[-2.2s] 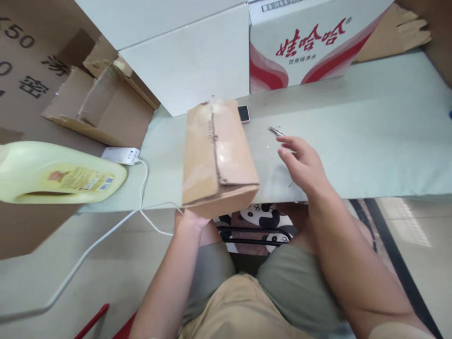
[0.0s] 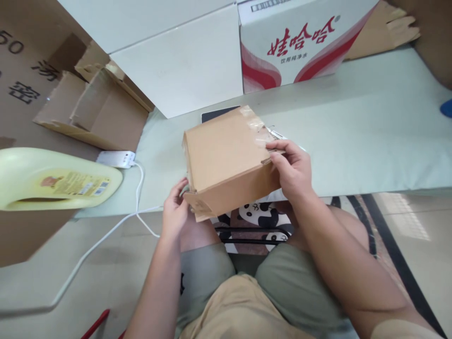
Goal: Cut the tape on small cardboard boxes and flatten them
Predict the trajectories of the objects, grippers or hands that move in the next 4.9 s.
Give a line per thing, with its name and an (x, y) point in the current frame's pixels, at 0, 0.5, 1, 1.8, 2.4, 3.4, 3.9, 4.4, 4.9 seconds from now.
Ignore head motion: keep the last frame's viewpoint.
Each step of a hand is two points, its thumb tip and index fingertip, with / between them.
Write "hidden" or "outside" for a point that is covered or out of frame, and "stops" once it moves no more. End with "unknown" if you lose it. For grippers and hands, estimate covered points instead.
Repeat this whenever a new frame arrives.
small taped cardboard box: (230, 160) (215, 179) (206, 182) (219, 170) (271, 175) (371, 35) stops
right hand: (268, 154)/(264, 150) (269, 163)/(263, 162) (270, 159)/(266, 143) (269, 152)/(267, 149) (311, 194)/(317, 211) (357, 83)/(365, 83) (343, 115)/(343, 110) unknown

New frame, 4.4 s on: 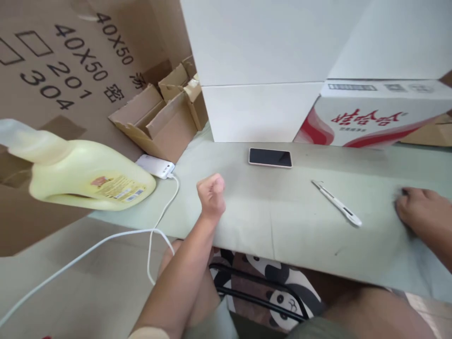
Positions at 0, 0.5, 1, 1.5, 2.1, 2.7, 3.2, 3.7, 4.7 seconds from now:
white utility knife: (338, 203) (338, 203) (338, 203) (338, 203) (338, 203) (338, 203) (338, 203) (338, 203) (330, 190)
small taped cardboard box: (157, 127) (157, 127) (174, 134) (251, 199) (268, 208) (255, 193) (259, 173) (261, 187) (257, 188)
left hand: (220, 174)/(220, 195) (169, 180)/(183, 199) (141, 184)/(163, 197) (178, 178)/(209, 172) (235, 177)/(234, 165) (211, 173)/(221, 166) (222, 167)/(237, 187) (227, 175)/(226, 175) (242, 192)/(246, 178)

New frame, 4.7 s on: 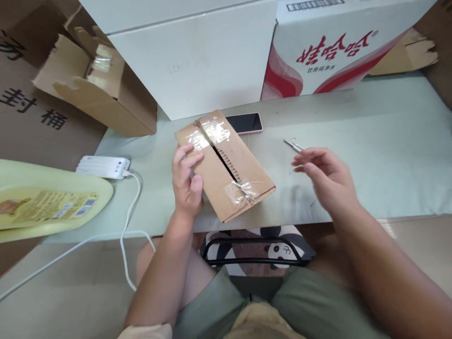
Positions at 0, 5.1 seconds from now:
white utility knife: (298, 149) (333, 235)
small taped cardboard box: (225, 165) (235, 164)
left hand: (197, 177)/(203, 158) (243, 219)/(230, 180)
right hand: (303, 164)/(298, 156) (346, 225)/(332, 244)

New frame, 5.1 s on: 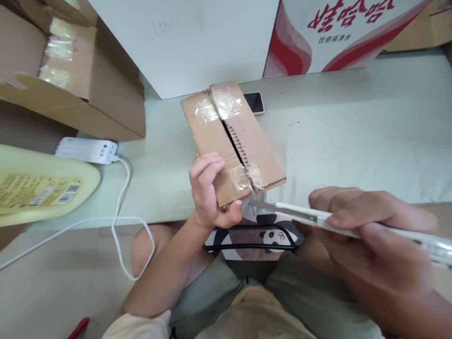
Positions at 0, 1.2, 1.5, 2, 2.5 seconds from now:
white utility knife: (339, 222) (282, 152) (260, 178) (227, 183) (233, 185)
small taped cardboard box: (233, 144) (231, 179) (232, 185) (223, 180) (227, 178)
left hand: (241, 205)/(227, 163) (188, 163)/(186, 147) (190, 168)/(188, 152) stops
right hand: (362, 212)/(344, 233) (275, 174)/(274, 157) (258, 196)/(242, 167) (233, 194)/(214, 186) (239, 195)/(221, 190)

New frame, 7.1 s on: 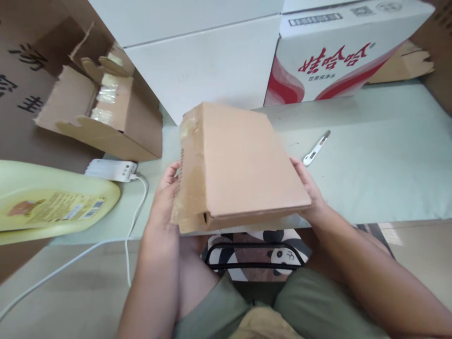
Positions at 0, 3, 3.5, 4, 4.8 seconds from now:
small taped cardboard box: (239, 168) (243, 213) (246, 216) (243, 202) (237, 151)
right hand: (293, 188)/(276, 159) (285, 180)/(275, 178) (283, 177)/(286, 179) (314, 144)/(302, 155) (291, 175)/(291, 180)

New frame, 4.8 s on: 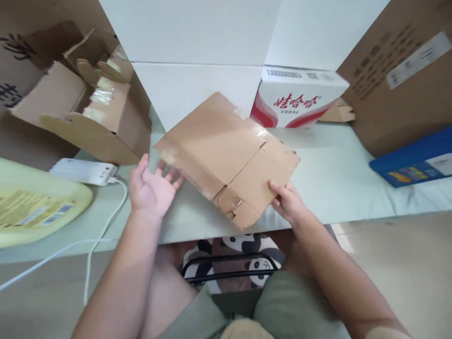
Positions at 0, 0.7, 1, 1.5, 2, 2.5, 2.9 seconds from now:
small taped cardboard box: (227, 160) (307, 123) (330, 112) stops
open cardboard box with tabbed flaps: (95, 118) (95, 118) (95, 118) (95, 118) (95, 118) (95, 118) (138, 137)
left hand: (150, 159)/(153, 157) (182, 156)/(177, 155) (172, 155)/(172, 153) (152, 167)/(159, 163) (145, 166)/(158, 161) (100, 174)/(106, 176) (58, 185)/(58, 191)

